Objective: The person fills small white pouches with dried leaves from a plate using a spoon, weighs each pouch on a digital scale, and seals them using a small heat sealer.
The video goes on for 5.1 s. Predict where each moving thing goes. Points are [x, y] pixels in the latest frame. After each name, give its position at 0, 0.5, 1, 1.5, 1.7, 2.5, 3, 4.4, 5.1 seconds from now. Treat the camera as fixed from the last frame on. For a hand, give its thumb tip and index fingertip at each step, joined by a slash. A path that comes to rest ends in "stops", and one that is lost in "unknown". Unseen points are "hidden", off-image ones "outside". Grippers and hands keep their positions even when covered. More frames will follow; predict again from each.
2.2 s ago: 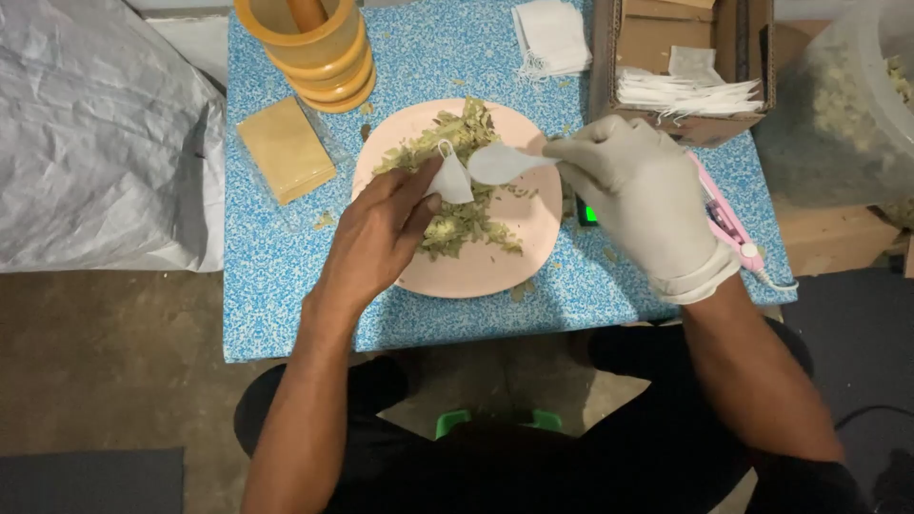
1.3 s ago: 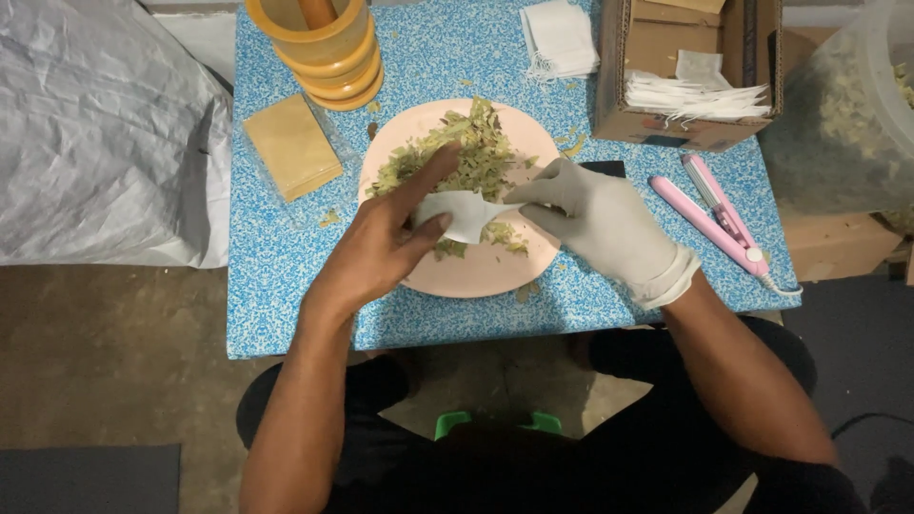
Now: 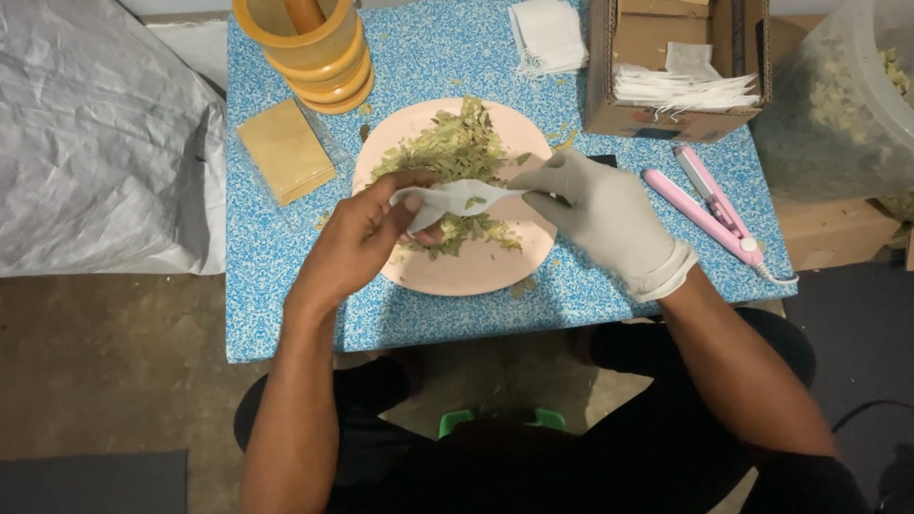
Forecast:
small white pouch: [433, 204] [431, 213] [413, 199] [418, 202] [431, 209] [438, 207] [426, 197] [588, 155] [607, 177]
white plastic spoon: [506, 194] [509, 192] [518, 185] [517, 159] [505, 177] [491, 212] [503, 194] [491, 233] [491, 233]
left hand: [414, 201]/[436, 175] [423, 226]/[437, 184] [403, 213]/[421, 173] [413, 221]/[430, 182] [421, 231]/[437, 188] [433, 240]/[433, 161] [411, 219]/[414, 168] [453, 191]/[406, 92] [416, 175]/[370, 90]
right hand: [525, 197]/[516, 181] [535, 195]/[527, 180] [555, 186]/[542, 172] [556, 156]/[539, 147] [538, 174]/[525, 168] [510, 211]/[498, 196] [525, 199]/[519, 183] [620, 153]/[605, 148] [703, 80]/[689, 84]

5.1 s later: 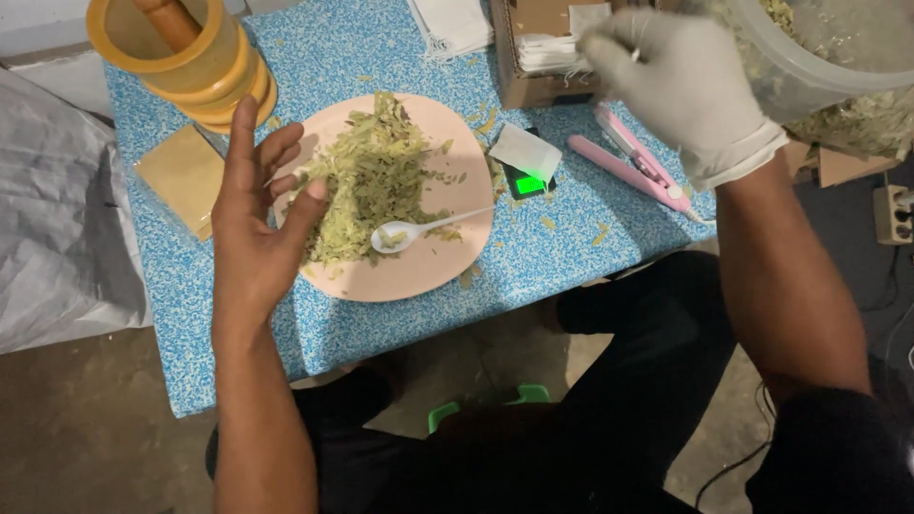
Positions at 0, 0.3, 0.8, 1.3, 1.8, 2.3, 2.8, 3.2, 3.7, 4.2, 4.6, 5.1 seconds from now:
small white pouch: [526, 151] [526, 151] [526, 151] [525, 152] [527, 153] [527, 153] [527, 153] [528, 151] [421, 180] [426, 200] [401, 151] [379, 154]
left hand: [318, 186]/[243, 104] [286, 177]/[217, 105] [264, 181]/[194, 114] [266, 181]/[201, 115] [269, 182]/[204, 117] [260, 183]/[190, 118] [263, 183]/[193, 115] [283, 184]/[219, 115] [346, 183]/[396, 152] [393, 214]/[411, 170] [371, 173]/[364, 149] [388, 186]/[343, 126]
right hand: [592, 40]/[582, 46] [556, 80]/[550, 82] [552, 153]/[574, 140] [549, 174]/[575, 157] [572, 146]/[584, 138] [577, 139]/[584, 120] [562, 178]/[573, 154] [571, 158]/[567, 130] [464, 144]/[396, 96] [405, 114]/[334, 62] [421, 167]/[422, 153] [514, 101]/[493, 102]

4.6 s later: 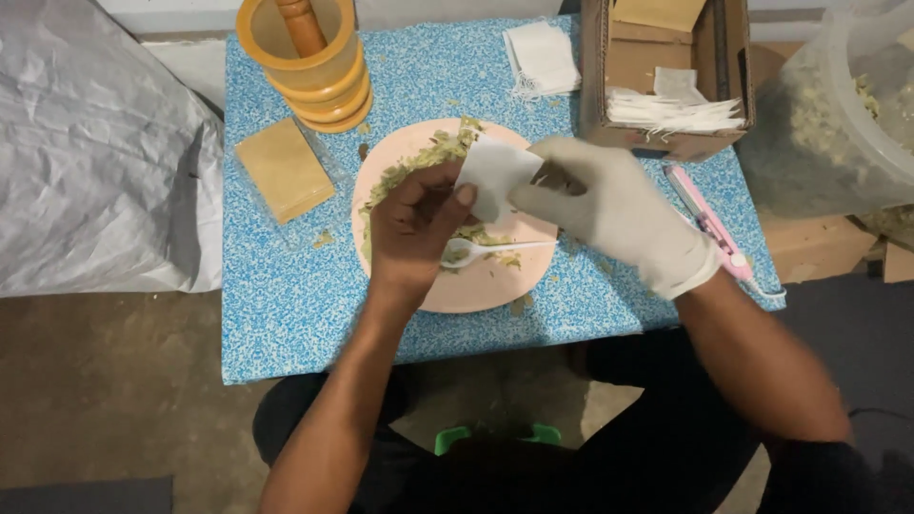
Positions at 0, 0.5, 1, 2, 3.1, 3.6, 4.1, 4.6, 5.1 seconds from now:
small white pouch: [496, 177] [471, 176] [417, 151] [459, 175] [479, 189] [482, 188] [482, 191] [475, 199] [473, 199]
pink heat sealer: [710, 228] [706, 218] [705, 213] [558, 179] [534, 168] [538, 164] [537, 173] [533, 180] [528, 181]
left hand: [469, 193]/[464, 170] [478, 207]/[446, 145] [426, 176]/[412, 148] [459, 199]/[450, 146] [476, 206]/[469, 154] [455, 218]/[455, 150] [464, 198]/[465, 173] [458, 196]/[459, 180] [460, 196]/[461, 168]
right hand: [515, 195]/[517, 182] [616, 151]/[593, 148] [671, 242]/[716, 228] [555, 199]/[533, 153] [527, 194]/[513, 149] [534, 186]/[523, 151] [530, 193]/[513, 159] [522, 201]/[509, 159] [518, 205]/[507, 158]

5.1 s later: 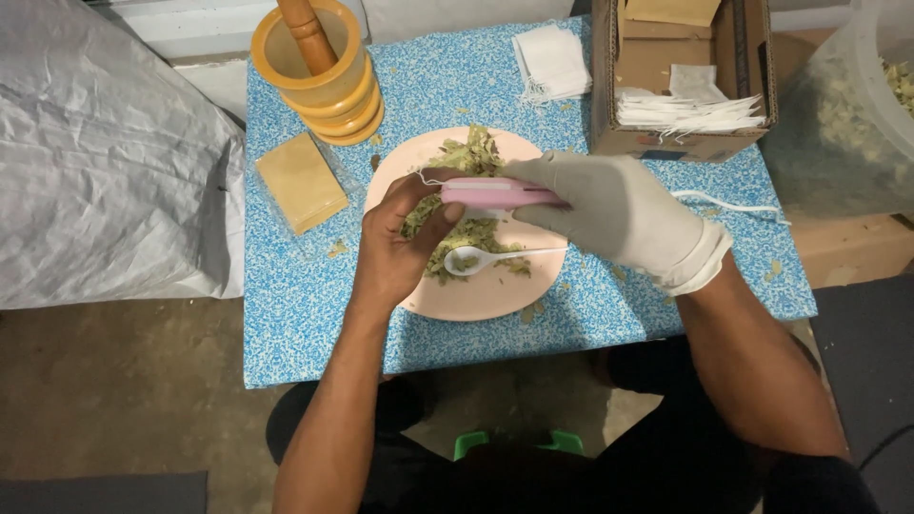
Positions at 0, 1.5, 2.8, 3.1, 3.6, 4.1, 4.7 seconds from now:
small white pouch: [474, 208] [474, 202] [482, 186] stops
pink heat sealer: [517, 193] [514, 192] [523, 175] stops
right hand: [519, 213]/[509, 166] [511, 212]/[506, 170] [519, 192]/[522, 167] stops

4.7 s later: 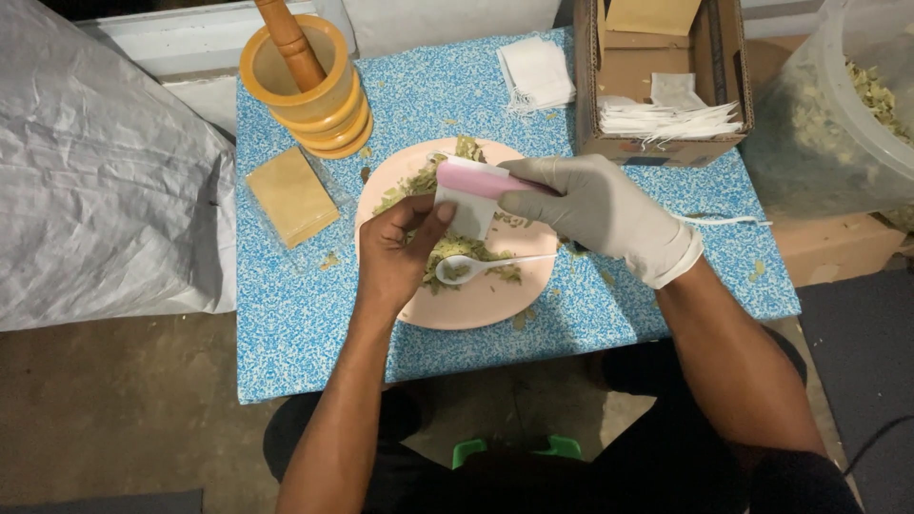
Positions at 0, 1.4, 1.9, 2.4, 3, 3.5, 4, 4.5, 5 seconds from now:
right hand: [507, 202]/[509, 172] [502, 200]/[506, 164] [496, 204]/[497, 161] [502, 205]/[499, 162] [503, 198]/[497, 157] [501, 204]/[497, 161] [504, 205]/[499, 165] stops

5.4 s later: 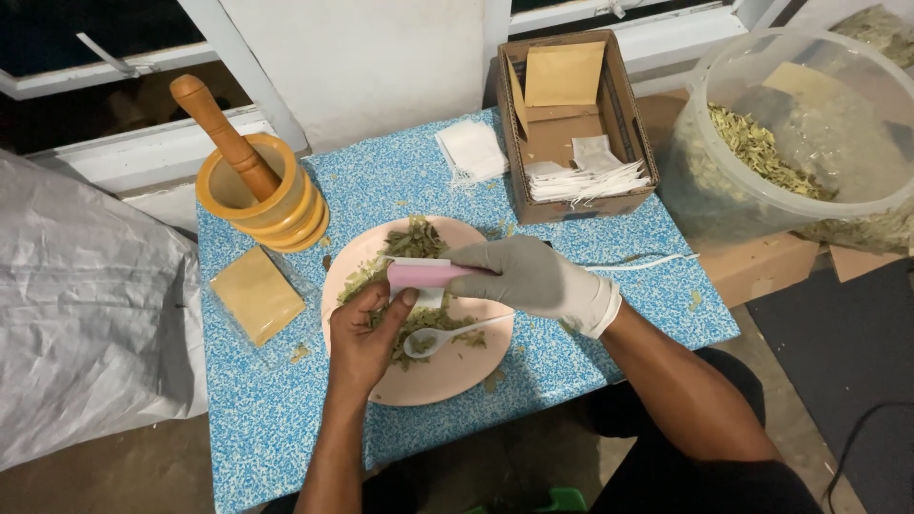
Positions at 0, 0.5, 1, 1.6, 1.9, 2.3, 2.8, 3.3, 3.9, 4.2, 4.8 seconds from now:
small white pouch: [418, 288] [418, 289] [419, 289] [410, 280] [400, 273] [398, 273] [397, 272] [402, 273] [417, 280] [433, 287] [419, 287]
pink heat sealer: [453, 273] [446, 275] [446, 277] [471, 277] [554, 252] [619, 240] [620, 256] [614, 254] [566, 299] stops
left hand: [402, 299]/[404, 301] [405, 297]/[405, 296] [414, 295]/[411, 296] [405, 288]/[408, 284] [394, 287]/[397, 277] [393, 288]/[398, 277] [391, 286]/[397, 276] [398, 286]/[401, 275] [407, 297]/[412, 286] [419, 310]/[419, 295] [410, 307]/[408, 290]
right hand: [447, 285]/[442, 256] [447, 288]/[443, 262] [450, 290]/[444, 260] [476, 282]/[468, 248] [542, 256]/[539, 217] [605, 255]/[616, 221] [617, 269]/[619, 239] [614, 272]/[622, 230] [570, 250]/[558, 231] [427, 311]/[384, 265] [411, 295]/[405, 269]

